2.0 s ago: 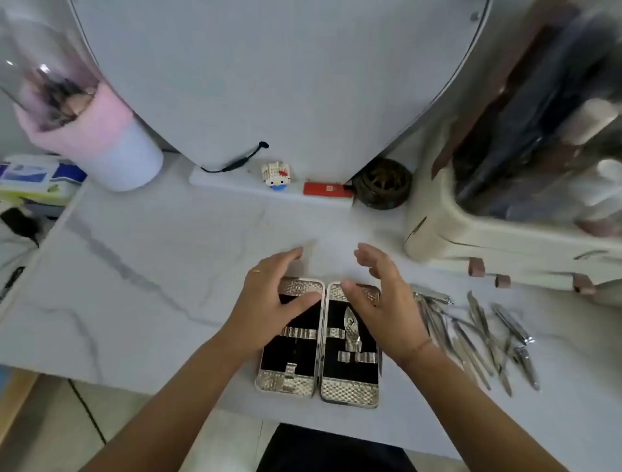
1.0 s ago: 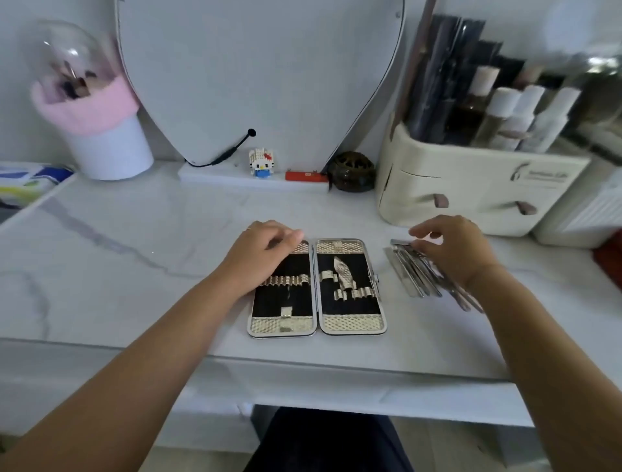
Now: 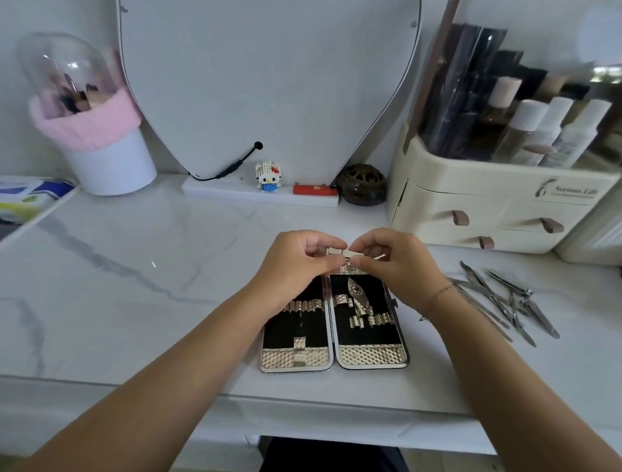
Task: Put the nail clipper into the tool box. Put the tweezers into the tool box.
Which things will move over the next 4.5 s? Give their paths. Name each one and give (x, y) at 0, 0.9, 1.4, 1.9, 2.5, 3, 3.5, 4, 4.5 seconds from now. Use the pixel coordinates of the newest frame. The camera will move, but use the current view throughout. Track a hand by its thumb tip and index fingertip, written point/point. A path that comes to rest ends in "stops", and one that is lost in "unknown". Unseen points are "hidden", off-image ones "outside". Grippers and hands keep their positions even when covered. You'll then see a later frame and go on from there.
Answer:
silver nail clipper: (348, 254) (353, 243) (371, 240) (383, 260) (345, 266) (357, 270) stops
silver cuticle nipper with curved handles: (483, 285) (483, 285) (483, 285) (483, 285) (483, 285) (472, 285) (461, 285) (398, 282) (360, 254)
left hand: (346, 258)/(349, 242) (330, 239)/(334, 249) (339, 244)/(339, 256) (338, 252)/(339, 252) (344, 240)/(339, 256) (336, 260)/(341, 253) (337, 252)/(340, 252) (367, 253)/(373, 248) (352, 255)/(354, 250)
right hand: (349, 258)/(350, 253) (370, 228)/(371, 229) (384, 228)/(373, 234) (411, 242)/(395, 246) (352, 261)/(352, 262) (395, 252)/(392, 243) (453, 276)/(449, 280) (390, 269)/(390, 268) (383, 258)/(381, 261)

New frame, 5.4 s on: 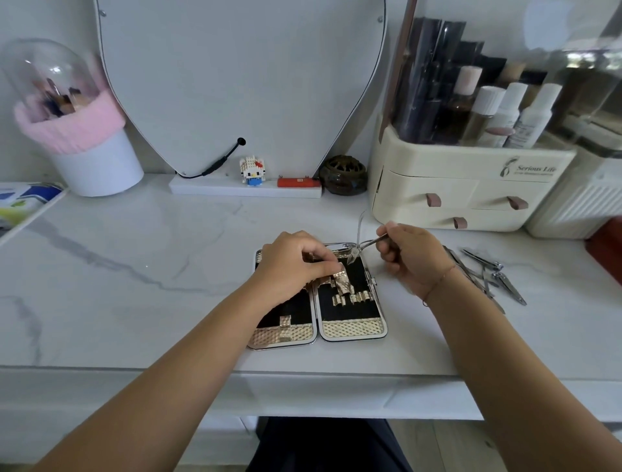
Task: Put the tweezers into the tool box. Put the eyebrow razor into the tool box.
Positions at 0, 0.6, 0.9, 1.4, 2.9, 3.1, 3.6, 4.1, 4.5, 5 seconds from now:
silver cuticle nipper with curved handles: (363, 243) (351, 260) (344, 256) (341, 256) (341, 282) (340, 282) (342, 289) stops
flat pointed metal eyebrow razor: hidden hidden hidden hidden hidden hidden hidden (422, 274) (417, 271) (385, 254)
left hand: (347, 265)/(341, 264) (344, 261)/(348, 251) (343, 258)/(340, 257) (340, 256)/(340, 245) (277, 236)/(282, 243) stops
right hand: (387, 225)/(377, 235) (351, 241)/(346, 258) (346, 242)/(348, 239) (348, 260)/(347, 248) (339, 264)/(344, 267) (337, 267)/(345, 268) (397, 254)/(400, 259) (414, 273)/(422, 279) (416, 265)/(423, 282) (386, 256)/(388, 241)

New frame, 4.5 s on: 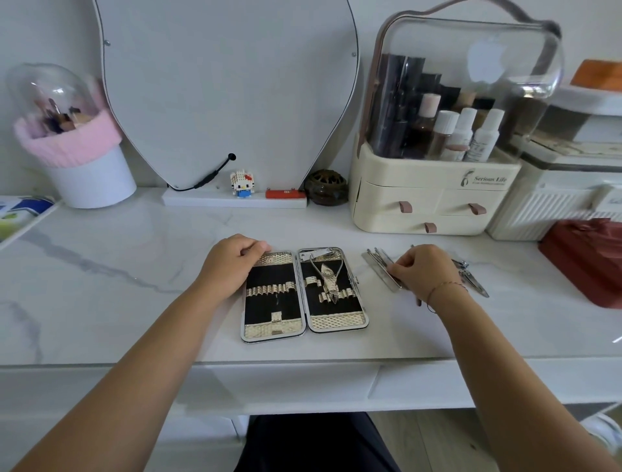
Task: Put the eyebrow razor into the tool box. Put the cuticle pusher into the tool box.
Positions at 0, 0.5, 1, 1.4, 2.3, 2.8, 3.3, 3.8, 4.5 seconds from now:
flat pointed metal eyebrow razor: (394, 270) (365, 255) (277, 265) (278, 274) (277, 285) stops
slim metal cuticle pusher: hidden hidden (389, 266) (389, 266) (389, 266) (389, 266) (389, 266) (393, 269) (286, 264)
left hand: (264, 241)/(274, 248) (264, 240)/(271, 247) (258, 247)/(259, 247) stops
right hand: (393, 265)/(399, 279) (365, 256)/(367, 243) (275, 250)/(269, 234) (273, 252)/(274, 245) (270, 261)/(274, 255) (274, 260)/(274, 250) (382, 261)/(388, 265) (380, 261)/(391, 271) (283, 238)/(280, 233)

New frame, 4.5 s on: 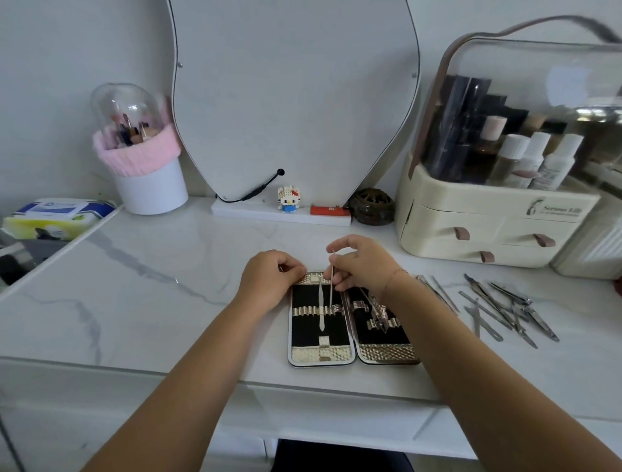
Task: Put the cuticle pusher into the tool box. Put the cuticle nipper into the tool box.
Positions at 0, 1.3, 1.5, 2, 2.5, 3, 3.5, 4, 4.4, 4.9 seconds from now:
slim metal cuticle pusher: (331, 284) (325, 300) (326, 303) (327, 307) stops
thin metal acne needle: (445, 294) (445, 294) (445, 294) (445, 294) (445, 294) (453, 295) (430, 282) (395, 298) (393, 300) (394, 316)
right hand: (331, 258)/(327, 252) (324, 272)/(316, 270) (330, 269)/(317, 270) (331, 271)/(319, 279) (445, 285)/(444, 285) (438, 284)/(444, 291) (425, 269)/(420, 264) (393, 277)/(394, 270) (392, 278)/(392, 274) (398, 284)/(385, 289)

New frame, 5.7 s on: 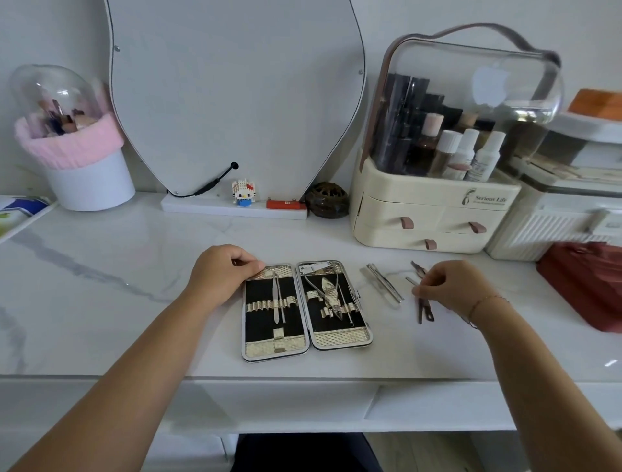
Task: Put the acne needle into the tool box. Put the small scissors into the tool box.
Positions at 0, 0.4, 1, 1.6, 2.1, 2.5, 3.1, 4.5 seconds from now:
metal pick with flat handle: (421, 307) (423, 300) (357, 270) (258, 278) (258, 298) (259, 308) stops
right hand: (413, 290)/(423, 293) (418, 292)/(425, 305) (355, 263)/(354, 248) (258, 262)/(258, 250) (262, 264)/(254, 269) (259, 273)/(248, 274) (413, 285)/(420, 289) (418, 310)/(424, 311)

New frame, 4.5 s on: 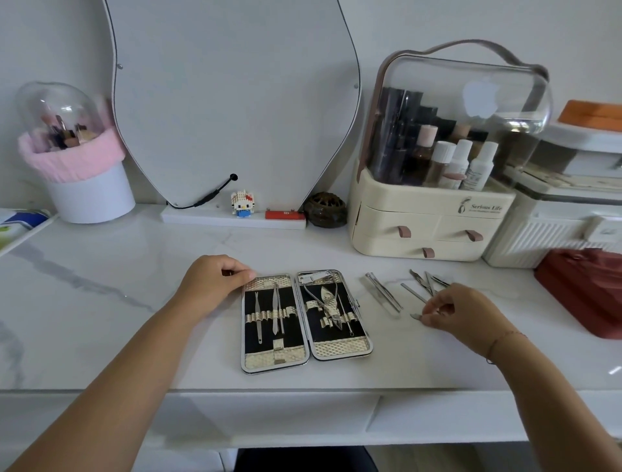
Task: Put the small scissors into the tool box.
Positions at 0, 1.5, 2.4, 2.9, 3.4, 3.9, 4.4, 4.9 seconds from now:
flat metal nail file: (426, 317) (286, 281) (290, 280) (287, 282) (288, 278) (290, 282) (292, 285) (292, 288)
right hand: (418, 319)/(424, 320) (276, 278)/(274, 274) (275, 277)/(283, 275) (271, 279)/(277, 276) (296, 281)/(295, 276) (299, 271)/(284, 277) (296, 269)/(284, 268) (285, 279)/(282, 277)

